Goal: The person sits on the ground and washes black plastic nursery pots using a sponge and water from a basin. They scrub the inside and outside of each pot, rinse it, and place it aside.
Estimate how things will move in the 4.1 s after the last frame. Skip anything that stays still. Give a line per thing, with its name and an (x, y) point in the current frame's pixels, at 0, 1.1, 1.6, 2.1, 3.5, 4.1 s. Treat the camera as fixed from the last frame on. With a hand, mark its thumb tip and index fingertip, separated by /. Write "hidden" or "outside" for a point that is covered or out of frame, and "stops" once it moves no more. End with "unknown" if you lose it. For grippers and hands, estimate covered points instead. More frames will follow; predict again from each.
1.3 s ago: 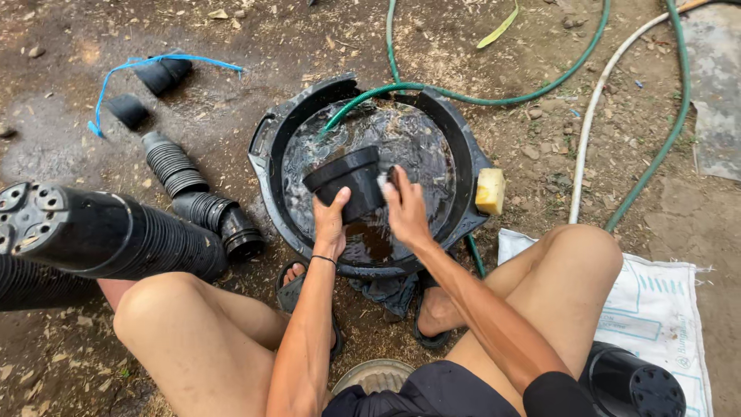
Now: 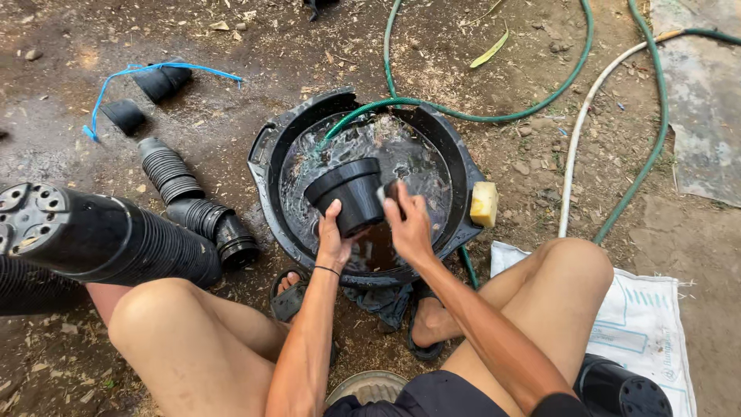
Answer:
black plastic nursery pot: (346, 196) (534, 261) stops
black plastic nursery pot: hidden (314, 172) (327, 162) (368, 209) (360, 234) (350, 229)
small scrub brush with white bristles: (389, 193) (383, 225) (388, 221) hidden (394, 217) (428, 218)
left hand: (336, 203)/(338, 195) (307, 195)/(327, 186) (297, 170)/(309, 169) (347, 208)/(359, 206) (355, 215)/(334, 215) (334, 208)/(330, 210)
right hand: (382, 205)/(392, 181) (380, 213)/(385, 212) (387, 204)/(390, 205) (366, 221)/(372, 196) (386, 220)/(401, 203) (408, 218)/(422, 207)

